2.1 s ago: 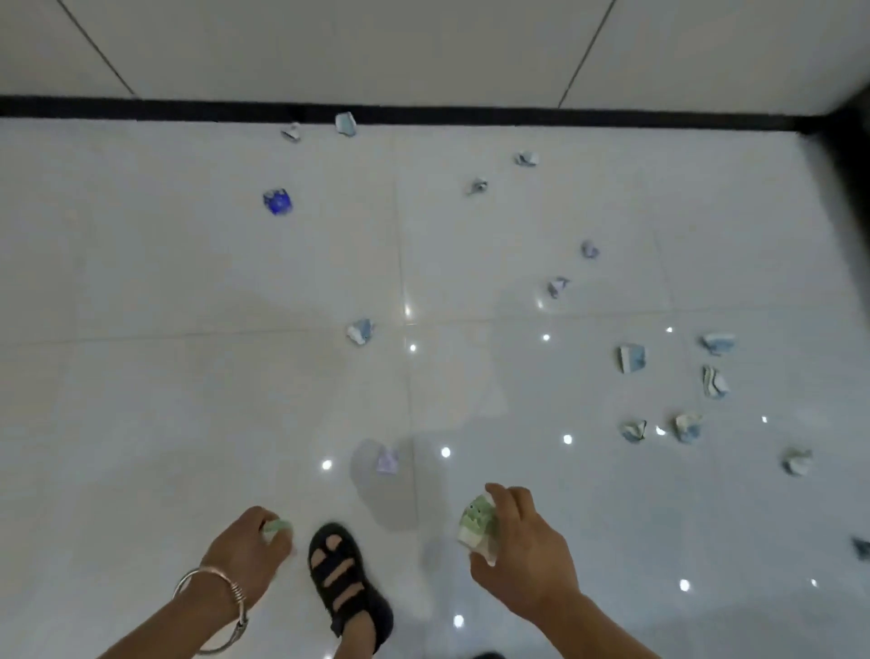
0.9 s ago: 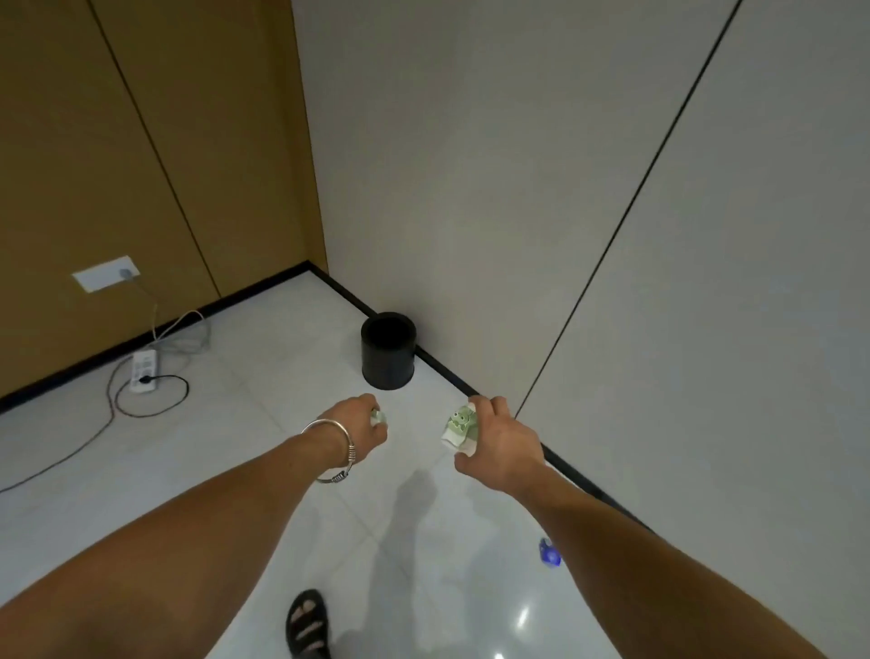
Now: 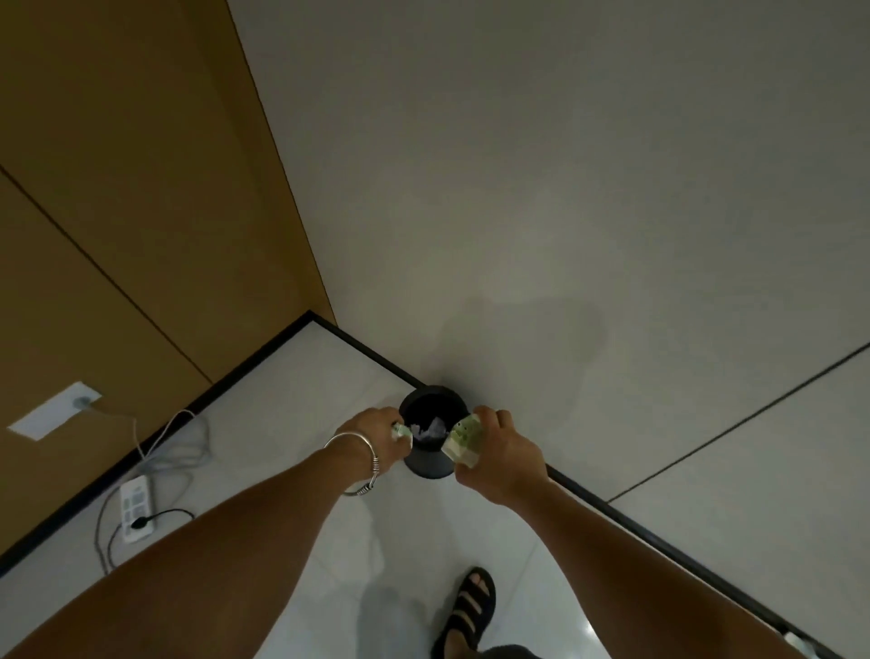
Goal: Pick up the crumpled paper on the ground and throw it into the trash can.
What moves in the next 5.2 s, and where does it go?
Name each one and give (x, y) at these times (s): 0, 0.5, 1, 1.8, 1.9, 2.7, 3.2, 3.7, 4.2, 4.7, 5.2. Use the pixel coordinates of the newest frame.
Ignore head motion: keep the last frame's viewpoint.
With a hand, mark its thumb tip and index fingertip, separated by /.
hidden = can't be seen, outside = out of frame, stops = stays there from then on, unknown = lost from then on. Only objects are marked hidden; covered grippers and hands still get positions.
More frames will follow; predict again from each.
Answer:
small crumpled green paper cup: (401, 432) (413, 378) hidden hidden hidden hidden hidden hidden hidden hidden hidden
crushed green and white paper cup: (462, 440) (445, 396) hidden hidden hidden hidden hidden hidden hidden hidden hidden
left hand: (410, 439)/(400, 424) (417, 379)/(413, 375) (418, 393)/(415, 388) (605, 570)/(618, 536) (650, 651)/(667, 615) outside unknown
right hand: (454, 467)/(474, 411) (436, 406)/(458, 384) (433, 414)/(459, 405) (615, 620)/(671, 649) outside unknown

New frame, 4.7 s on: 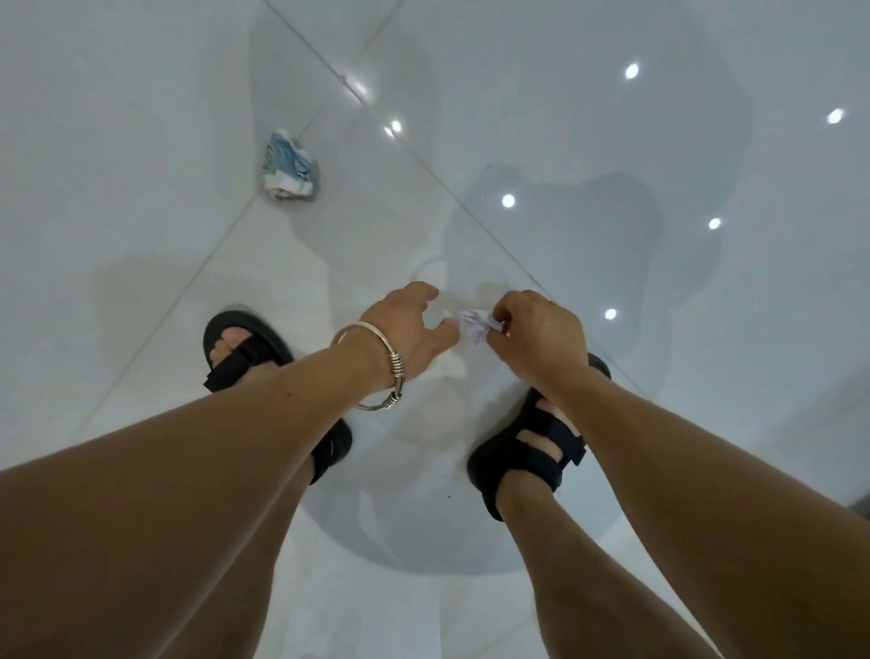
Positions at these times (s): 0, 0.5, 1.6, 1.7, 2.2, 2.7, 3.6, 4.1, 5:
crumpled lilac paper: (477, 325) (217, 222) outside outside hidden hidden hidden hidden hidden
crushed blue and white paper cup: (290, 167) (290, 167) (114, 190) outside hidden hidden hidden hidden hidden
left hand: (456, 320)/(433, 289) (215, 215)/(240, 243) outside outside unknown
right hand: (489, 324)/(499, 322) (278, 245)/(284, 194) (110, 218)/(77, 151) outside unknown

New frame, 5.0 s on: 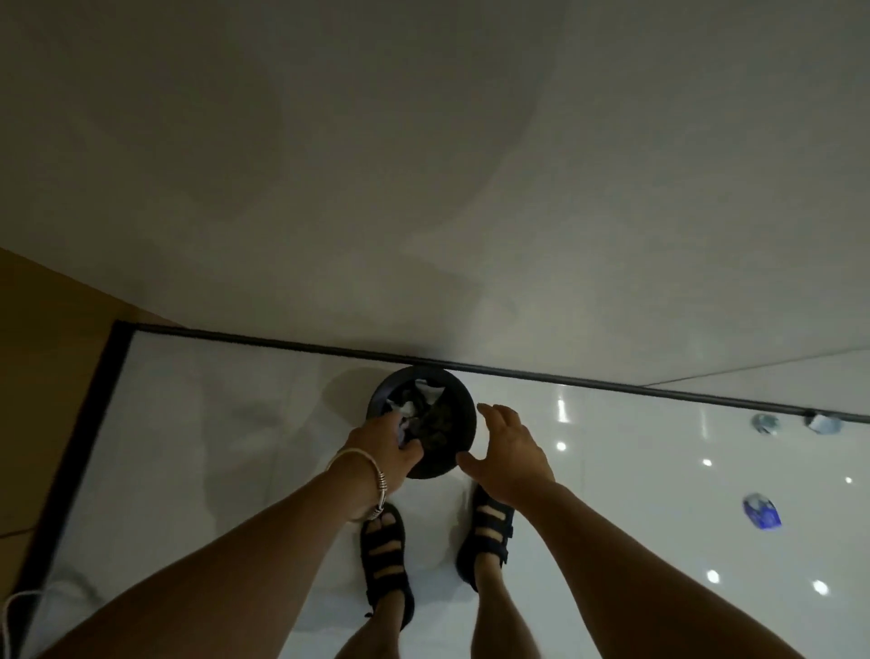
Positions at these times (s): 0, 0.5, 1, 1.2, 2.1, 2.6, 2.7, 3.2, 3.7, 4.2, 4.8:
crumpled bright blue wrapper: (761, 511) (761, 511) (761, 511) (761, 511) (761, 511) (756, 516) (759, 521) (769, 495) (735, 507) (787, 570) outside
crushed blue and white paper cup: (765, 424) (765, 424) (765, 424) (765, 424) (765, 424) (765, 424) (765, 424) (765, 424) (758, 465) (814, 516) outside
left hand: (417, 439)/(400, 417) (849, 584)/(783, 488) outside outside outside (758, 522)/(731, 507) (760, 521)/(733, 505) (753, 492)/(762, 498) (722, 505)/(728, 514) (776, 578)/(785, 596) outside
right hand: (456, 454)/(479, 401) outside outside outside outside (766, 524)/(765, 513) (768, 529)/(765, 523) (797, 470)/(798, 446) (763, 476)/(756, 458) (840, 542)/(809, 510) outside

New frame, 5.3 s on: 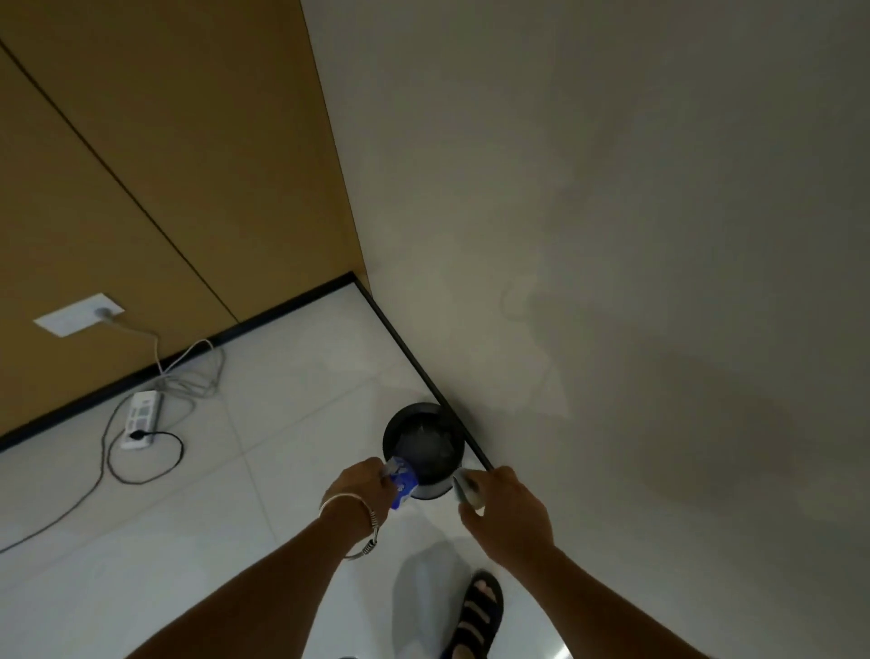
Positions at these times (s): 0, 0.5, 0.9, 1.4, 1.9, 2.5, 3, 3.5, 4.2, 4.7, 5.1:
crumpled bright blue wrapper: (401, 480) (410, 416) hidden hidden hidden hidden hidden hidden hidden hidden hidden
crushed blue and white paper cup: (468, 489) (446, 428) hidden hidden hidden hidden hidden hidden hidden hidden hidden
left hand: (389, 475)/(381, 483) (407, 417)/(400, 419) (404, 439)/(400, 429) (437, 392)/(438, 382) (557, 585)/(565, 534) outside outside outside outside outside outside
right hand: (458, 502)/(461, 471) (437, 429)/(447, 420) (420, 445)/(440, 436) (444, 411)/(473, 403) (573, 623)/(639, 618) outside unknown

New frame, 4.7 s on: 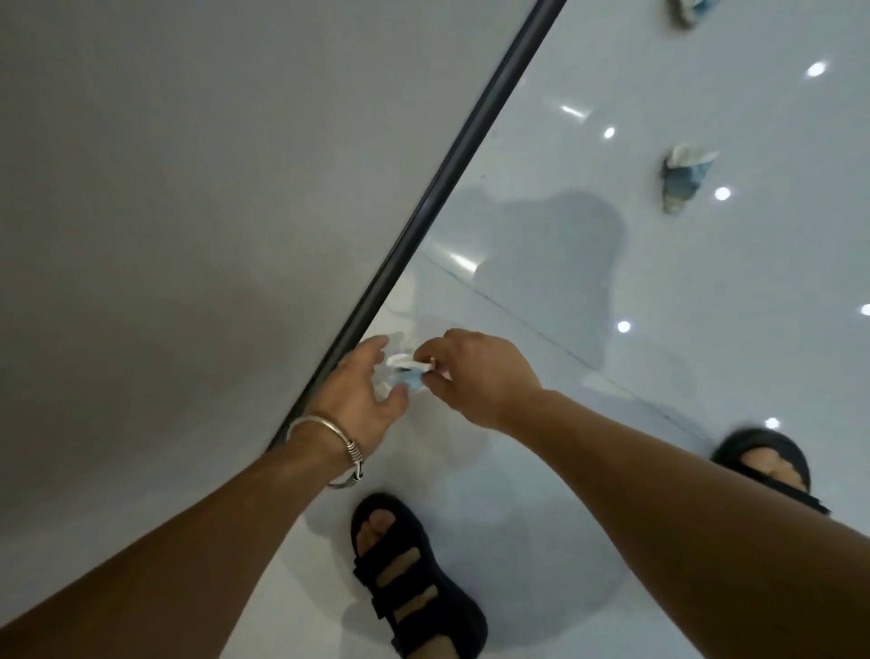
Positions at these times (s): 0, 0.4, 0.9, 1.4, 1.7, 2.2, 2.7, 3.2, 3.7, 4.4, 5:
flattened blue and white paper cup: (406, 371) (546, 335) (549, 314) hidden hidden hidden hidden hidden outside hidden hidden
crushed blue and white paper cup: (685, 177) (685, 177) (642, 244) hidden hidden hidden hidden hidden outside hidden hidden
left hand: (405, 385)/(389, 336) (552, 334)/(547, 316) (554, 311)/(546, 296) unknown
right hand: (423, 366)/(417, 360) (633, 262)/(638, 207) (641, 260)/(630, 218) unknown

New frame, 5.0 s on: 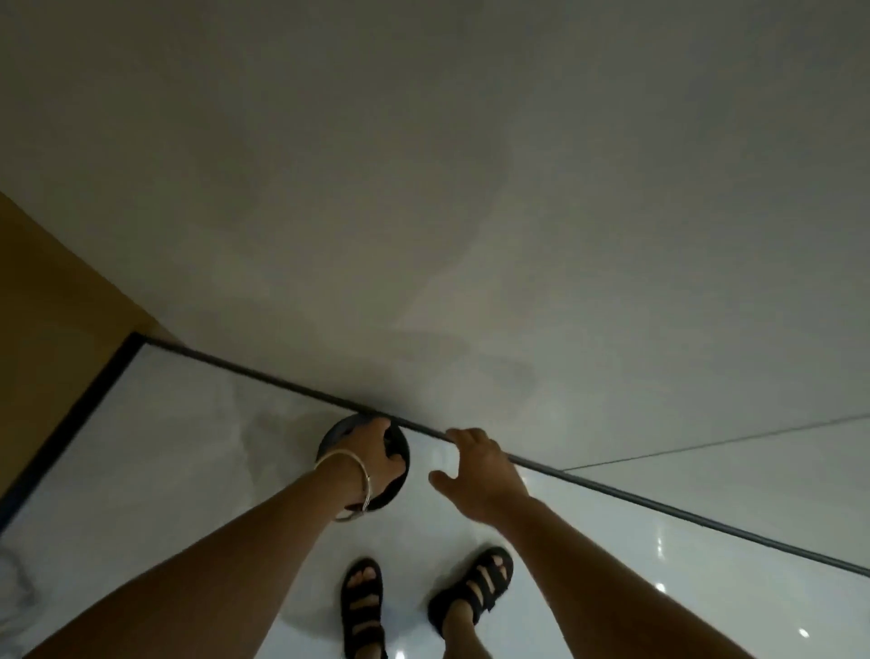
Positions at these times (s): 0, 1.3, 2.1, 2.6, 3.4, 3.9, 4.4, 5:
left hand: (402, 455)/(385, 415) outside outside outside outside outside outside outside
right hand: (429, 468)/(448, 423) outside outside outside outside outside outside outside

